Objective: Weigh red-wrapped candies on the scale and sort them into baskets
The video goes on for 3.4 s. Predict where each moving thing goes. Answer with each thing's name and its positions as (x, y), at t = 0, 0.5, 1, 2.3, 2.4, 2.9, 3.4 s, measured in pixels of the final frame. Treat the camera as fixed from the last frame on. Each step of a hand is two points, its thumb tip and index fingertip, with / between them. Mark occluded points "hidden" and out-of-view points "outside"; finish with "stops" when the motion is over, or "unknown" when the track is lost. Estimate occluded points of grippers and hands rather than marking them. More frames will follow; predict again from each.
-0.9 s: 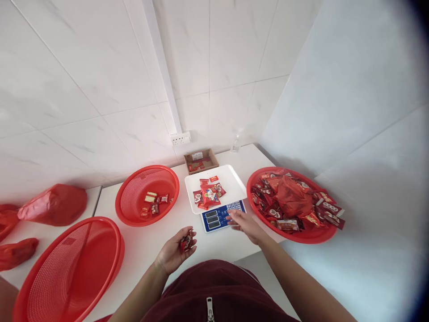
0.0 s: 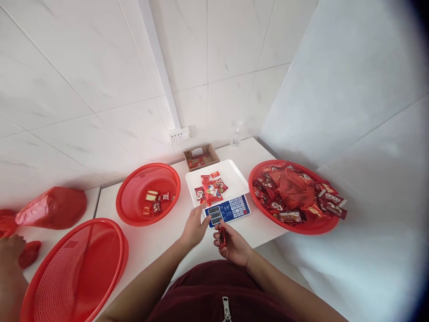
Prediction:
small dark red candy: (222, 237) (232, 240) (232, 237) (239, 225) (239, 225) (246, 220) (256, 216)
bright red snack packet: (212, 193) (212, 193) (212, 193) (205, 197) (205, 196) (205, 190) (205, 185)
dark red packet with white label: (200, 193) (202, 193) (202, 200) (235, 242) (236, 241) (243, 235) (254, 231)
left hand: (210, 219)/(210, 206) (206, 194)/(205, 190) (203, 205)/(207, 201) (202, 186)/(199, 178) (201, 188)/(195, 181) unknown
right hand: (219, 220)/(216, 228) (229, 225)/(226, 230) (232, 225)/(228, 226) (233, 228)/(232, 227) (232, 227)/(232, 226) (239, 221)/(238, 220) (251, 218)/(249, 216)

